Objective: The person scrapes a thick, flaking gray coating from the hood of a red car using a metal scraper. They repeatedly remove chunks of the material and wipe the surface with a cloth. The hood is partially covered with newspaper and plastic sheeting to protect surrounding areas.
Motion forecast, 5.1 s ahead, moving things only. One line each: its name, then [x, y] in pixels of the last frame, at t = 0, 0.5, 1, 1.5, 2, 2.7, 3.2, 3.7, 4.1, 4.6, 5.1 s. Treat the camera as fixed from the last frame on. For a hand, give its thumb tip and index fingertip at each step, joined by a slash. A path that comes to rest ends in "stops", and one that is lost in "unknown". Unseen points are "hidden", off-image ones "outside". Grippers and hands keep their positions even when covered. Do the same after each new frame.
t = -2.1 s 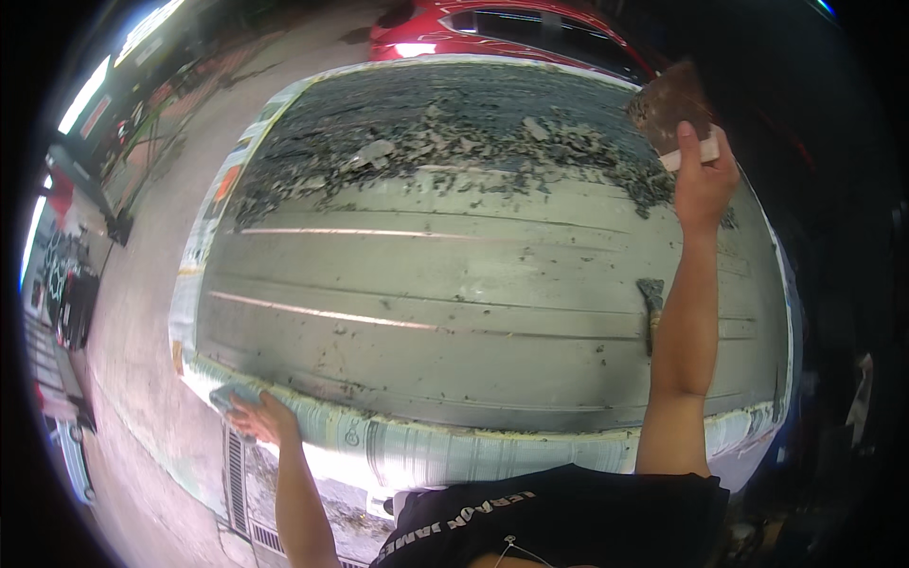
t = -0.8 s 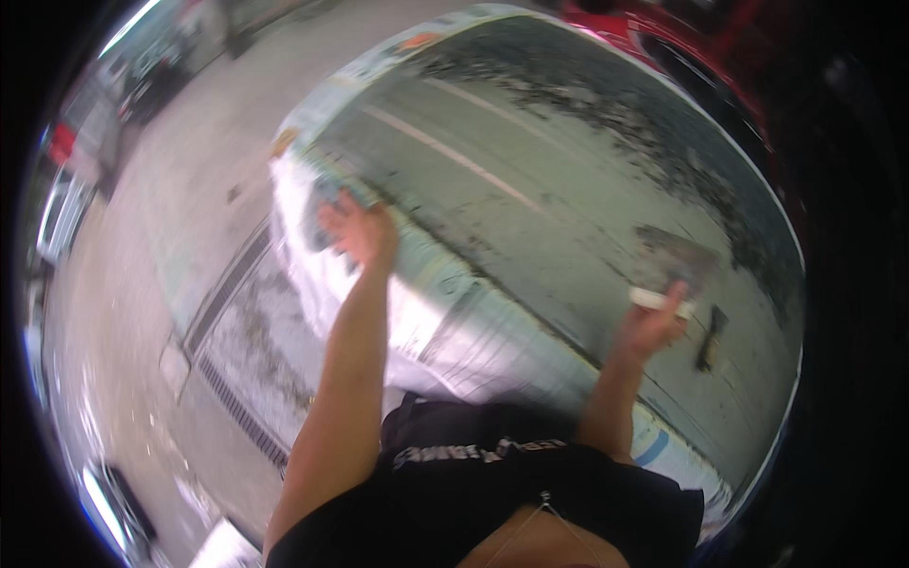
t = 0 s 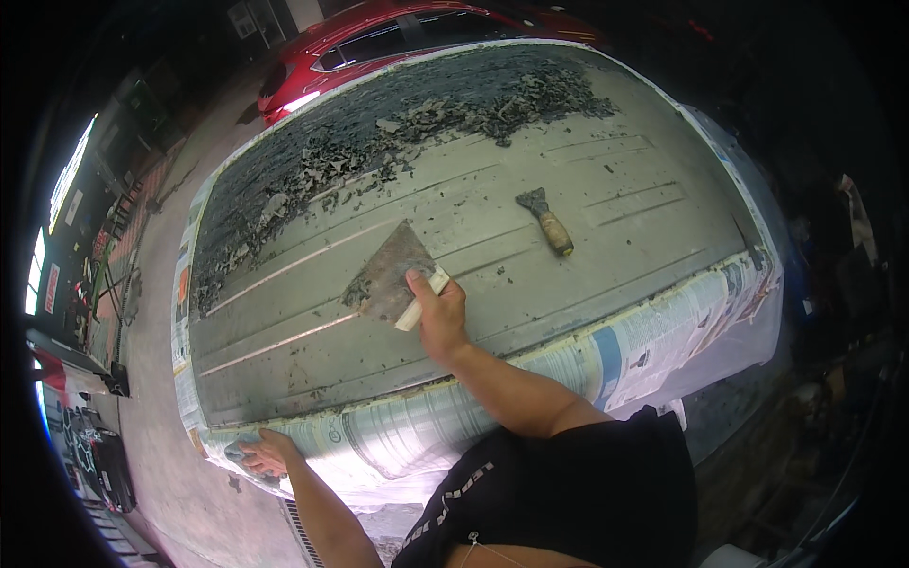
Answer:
wide metal scraper with white grip: [398, 277] [422, 246] [513, 147] [502, 100] [510, 131] [502, 129] [491, 125] [485, 122] [454, 141] [477, 134] [493, 125]
left hand: [259, 431]/[237, 444] [259, 432]/[236, 444] [264, 440]/[242, 449] [265, 451]/[242, 459] stops
right hand: [411, 274]/[406, 269] [435, 249]/[433, 249] [533, 133]/[533, 138] [505, 81]/[503, 91] [525, 117]/[521, 123] [508, 112]/[510, 115] [489, 112]/[494, 113] [483, 111]/[488, 110] [454, 125]/[461, 129] [475, 120]/[480, 121] [496, 110]/[505, 106]

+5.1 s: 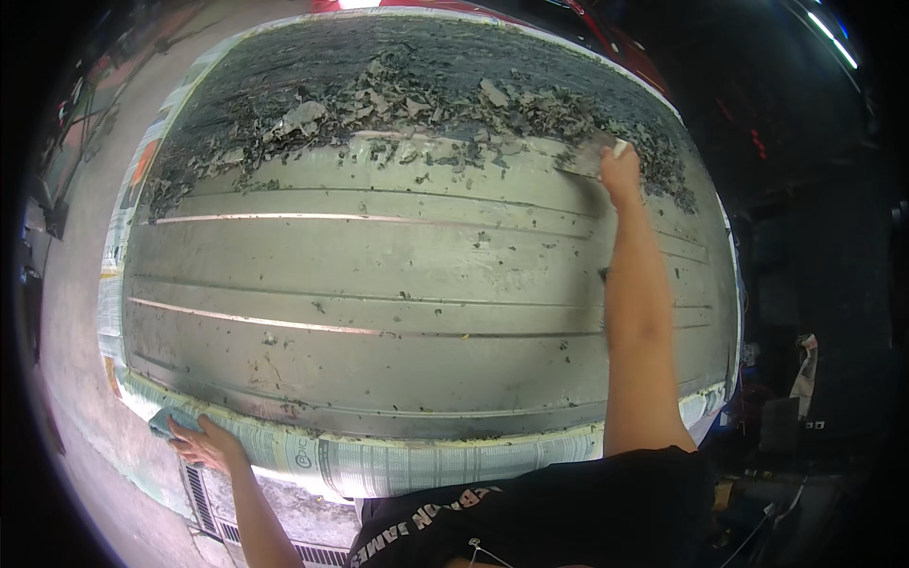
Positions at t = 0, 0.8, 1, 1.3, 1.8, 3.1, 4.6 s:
wide metal scraper with white grip: [591, 158] [600, 148] [598, 149] [604, 146] [628, 186] [622, 195] [586, 177]
right hand: [605, 147]/[612, 147] [610, 141]/[623, 139] [606, 141]/[620, 139] [609, 138]/[620, 135] [641, 170]/[641, 175] [626, 183]/[626, 170] [591, 161]/[599, 152]

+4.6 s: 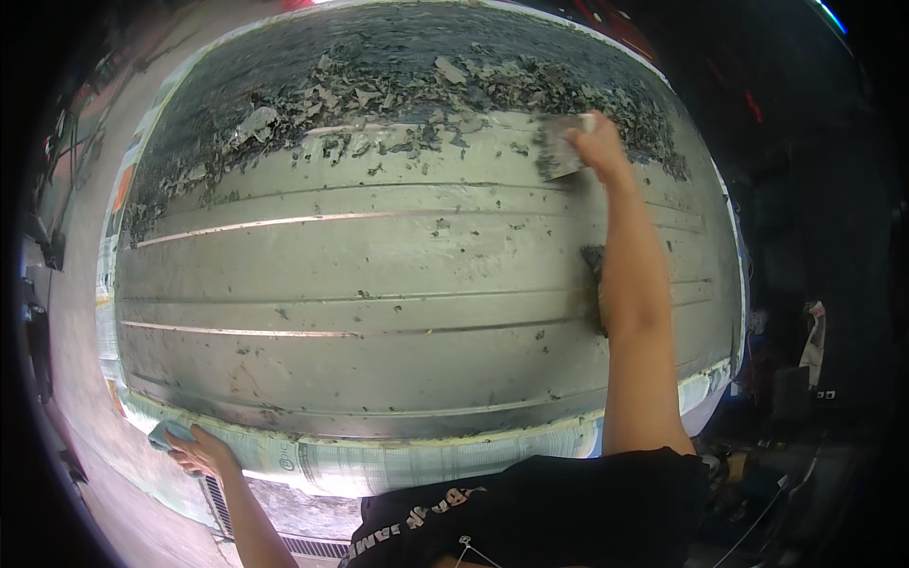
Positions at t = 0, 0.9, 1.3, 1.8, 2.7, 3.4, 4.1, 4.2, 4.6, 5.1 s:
wide metal scraper with white grip: [562, 146] [572, 138] [550, 112] [552, 107] [585, 130] [563, 117] [574, 114] [571, 113] [555, 103] [543, 124]
right hand: [565, 129]/[574, 119] [587, 124]/[607, 114] [568, 107]/[593, 100] [564, 99]/[589, 94] [587, 112]/[591, 108] [577, 111]/[599, 107] [584, 108]/[606, 100] [583, 107]/[605, 100] [560, 101]/[581, 96] [553, 111]/[576, 99]

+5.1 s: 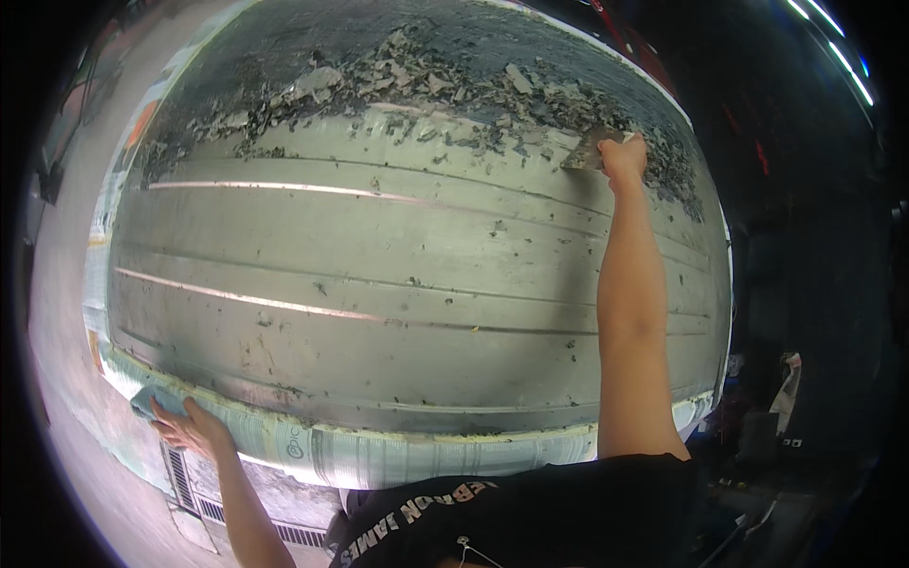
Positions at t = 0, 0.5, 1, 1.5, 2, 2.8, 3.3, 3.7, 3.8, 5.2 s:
wide metal scraper with white grip: [591, 151] [572, 138] [613, 152] [631, 162] [582, 168] [591, 169] [588, 169] [596, 168] [606, 168] [655, 210]
right hand: [603, 141]/[624, 134] [582, 133]/[596, 120] [617, 145]/[623, 141] [630, 157]/[637, 148] [610, 174]/[593, 162] [615, 184]/[601, 173] [612, 177]/[600, 169] [622, 185]/[611, 175] [628, 185]/[617, 175] [668, 202]/[674, 198]

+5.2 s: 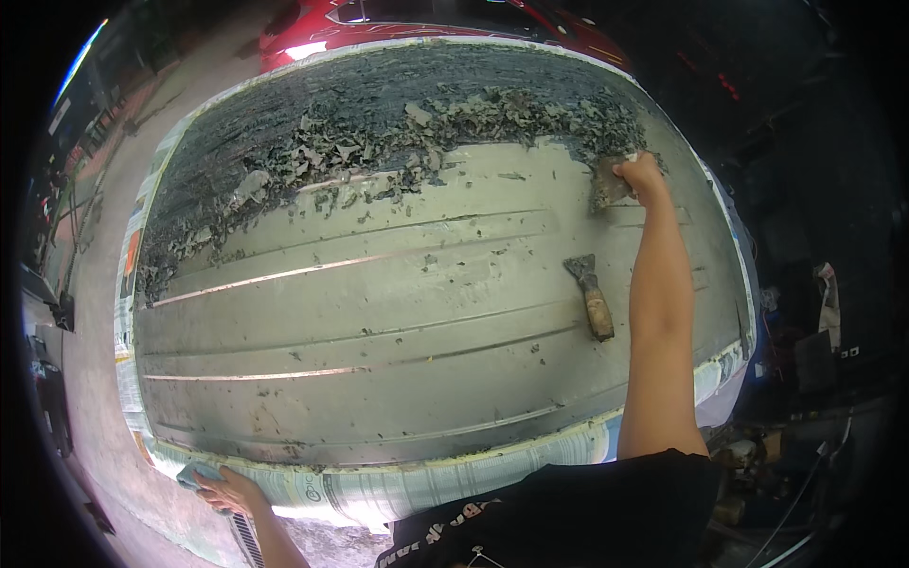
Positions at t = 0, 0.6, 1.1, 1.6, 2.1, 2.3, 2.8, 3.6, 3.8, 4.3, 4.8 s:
wide metal scraper with white grip: [611, 183] [594, 184] [601, 180] [564, 142] [546, 144] [538, 154] [434, 65] [482, 171] [492, 173] [404, 191] [462, 147]
right hand: [620, 170]/[626, 164] [599, 169]/[606, 166] [604, 165]/[612, 159] [569, 132]/[573, 134] [547, 130]/[553, 122] [532, 136]/[541, 130] [453, 71]/[447, 57] [507, 180]/[491, 170] [527, 170]/[511, 161] [432, 198]/[412, 191] [475, 144]/[465, 137]

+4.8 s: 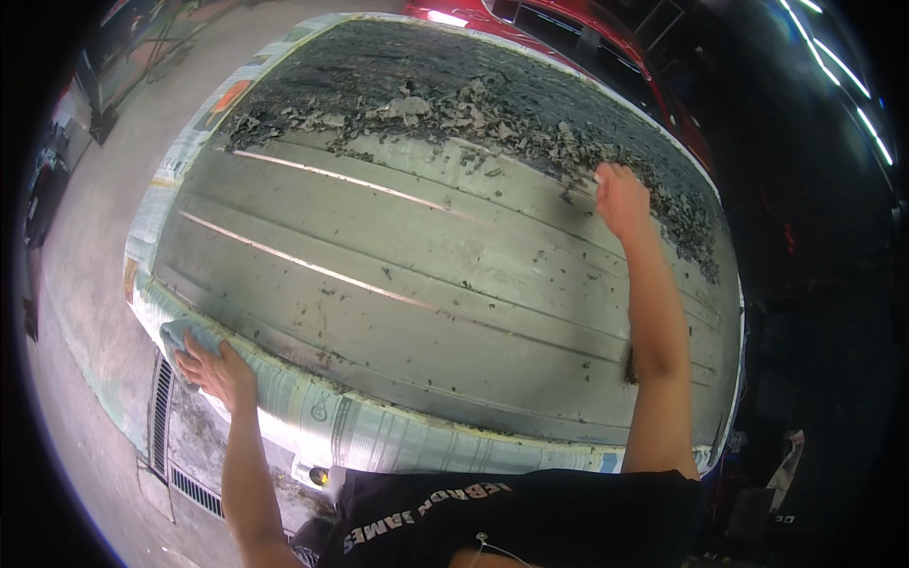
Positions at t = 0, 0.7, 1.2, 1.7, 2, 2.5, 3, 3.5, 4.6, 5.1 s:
wide metal scraper with white grip: [594, 182] [538, 136] [553, 182] [554, 190] [543, 177] [537, 181] [534, 179] [531, 194] [591, 197] [545, 175]
right hand: [605, 185]/[600, 176] [556, 144]/[535, 129] [582, 197]/[562, 184] [580, 205]/[560, 187] [564, 192]/[546, 176] [551, 193]/[536, 177] [550, 185]/[539, 176] [551, 210]/[539, 198] [597, 181]/[605, 183] [569, 163]/[577, 167]

